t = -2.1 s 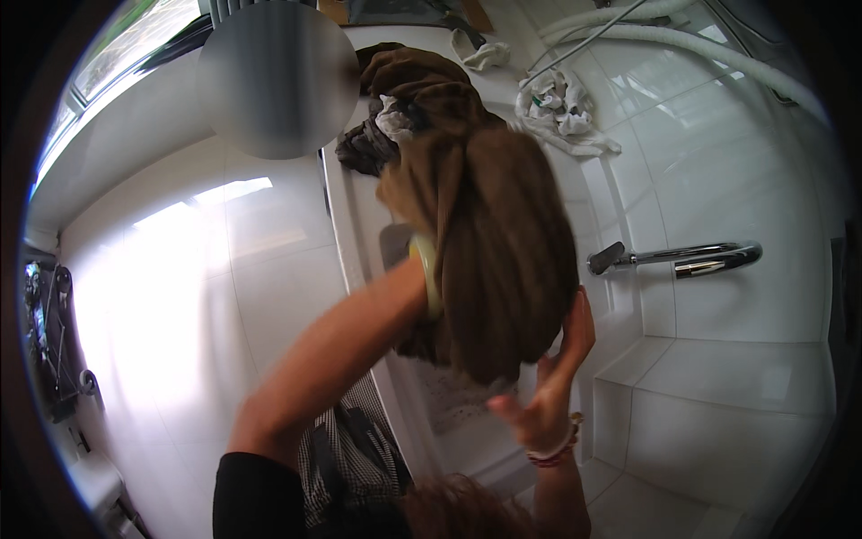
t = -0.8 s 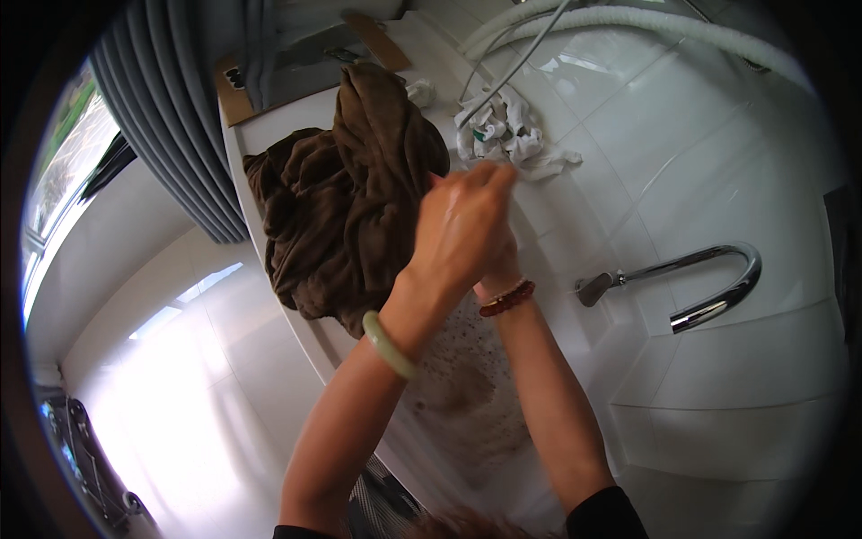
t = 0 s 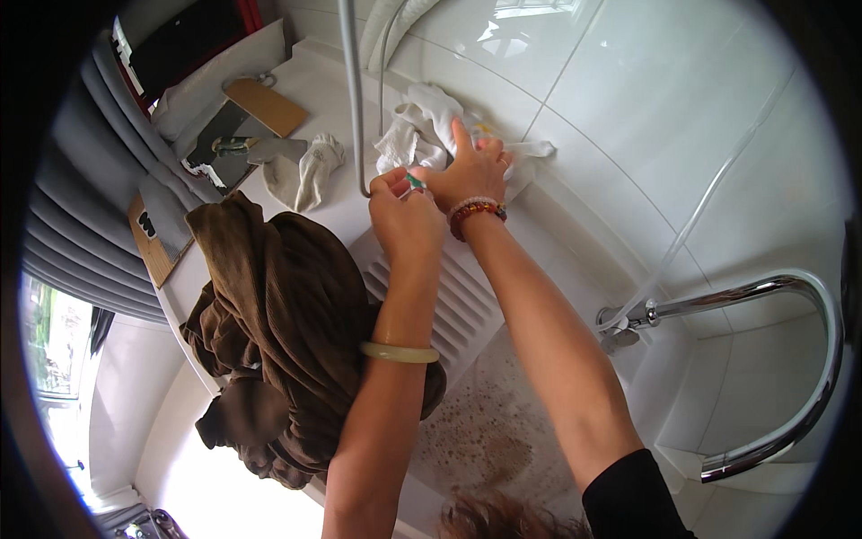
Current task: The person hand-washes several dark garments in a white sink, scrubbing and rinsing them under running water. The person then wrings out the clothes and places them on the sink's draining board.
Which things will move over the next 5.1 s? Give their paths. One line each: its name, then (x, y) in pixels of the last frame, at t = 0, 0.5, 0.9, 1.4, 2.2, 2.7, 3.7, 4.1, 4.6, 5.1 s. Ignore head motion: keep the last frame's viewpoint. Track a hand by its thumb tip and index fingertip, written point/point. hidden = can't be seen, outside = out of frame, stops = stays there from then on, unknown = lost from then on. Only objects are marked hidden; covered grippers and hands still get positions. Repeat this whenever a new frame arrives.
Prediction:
white socks with green and yellow trim: (442, 124) (515, 235) (476, 433) (476, 433) (476, 433) (476, 433) (476, 433) (476, 433) hidden hidden
white sock with yellow trim: (401, 148) (415, 185) (425, 184) (486, 213) hidden hidden hidden hidden hidden hidden
off-white sock: (310, 171) (310, 171) (310, 171) (310, 171) (322, 161) (476, 305) (533, 423) (489, 415) hidden hidden
left hand: (412, 195)/(404, 172) (406, 216)/(392, 192) (441, 217)/(434, 191) (538, 277)/(533, 242) (507, 452)/(500, 433) (478, 481)/(471, 477) (487, 519)/(483, 517) (480, 519)/(476, 517) (482, 525)/(479, 527) (483, 523)/(479, 525)
right hand: (424, 176)/(458, 128) (542, 302)/(551, 282) (484, 411)/(507, 375) (558, 373)/(580, 343) (314, 211)/(313, 204) (531, 293)/(507, 281) (555, 392)/(542, 389) (490, 415)/(508, 380) (474, 472)/(472, 439) (482, 440)/(499, 404)

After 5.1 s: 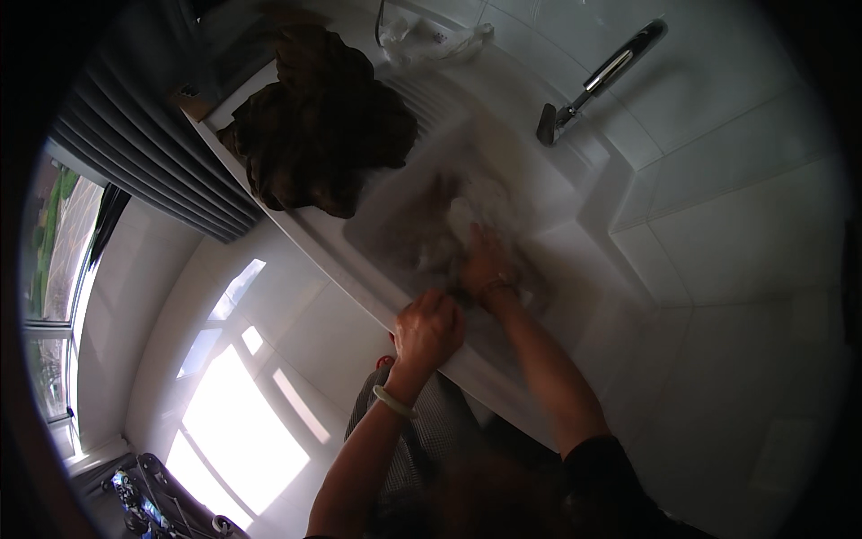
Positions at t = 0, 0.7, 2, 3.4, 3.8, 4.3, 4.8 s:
wet white sock: hidden hidden hidden (503, 283) (505, 279) (479, 263) (489, 289)
left hand: (456, 309)/(453, 309) (465, 301)/(459, 300) (449, 296)/(443, 297) (473, 277)/(463, 274) (480, 268)/(495, 265) (473, 264)/(464, 266) (499, 294)/(486, 288)
right hand: (456, 259)/(470, 229) (504, 305)/(509, 265) (476, 298)/(479, 284) (515, 253)/(500, 255) (510, 269)/(499, 267) (502, 252)/(495, 253) (508, 312)/(499, 306)

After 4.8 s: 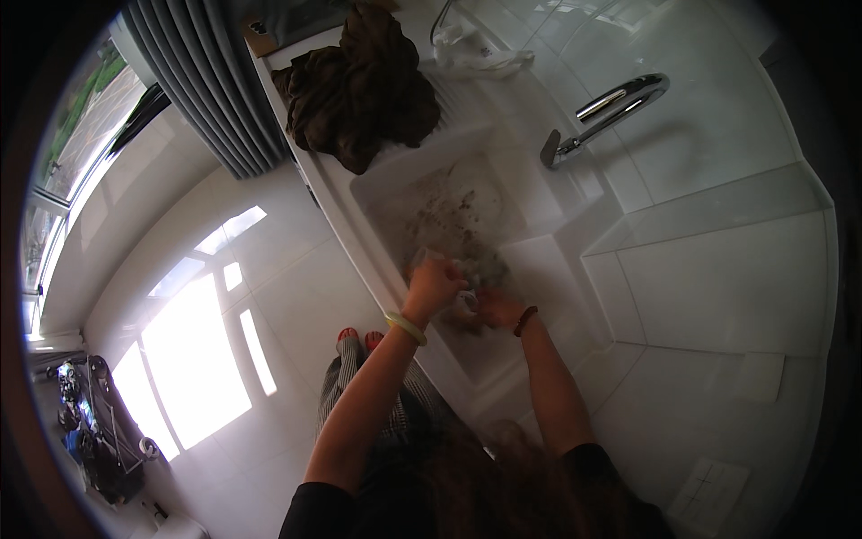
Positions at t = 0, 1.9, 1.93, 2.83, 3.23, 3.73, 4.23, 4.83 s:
wet white sock: (458, 280) (462, 260) (454, 259) (447, 241) (452, 247) (460, 256) (468, 264) (455, 276)
left hand: (465, 283)/(455, 276) (453, 242)/(475, 248) (450, 242)/(469, 248) (410, 234)/(407, 233) (413, 237)/(410, 236) (412, 243)/(411, 239) (457, 263)/(457, 266) (440, 262)/(442, 261)
right hand: (471, 309)/(465, 302) (464, 254)/(451, 252) (466, 253)/(453, 250) (468, 238)/(468, 236) (440, 268)/(444, 262) (430, 256)/(433, 259) (478, 270)/(483, 255) (474, 269)/(471, 262)

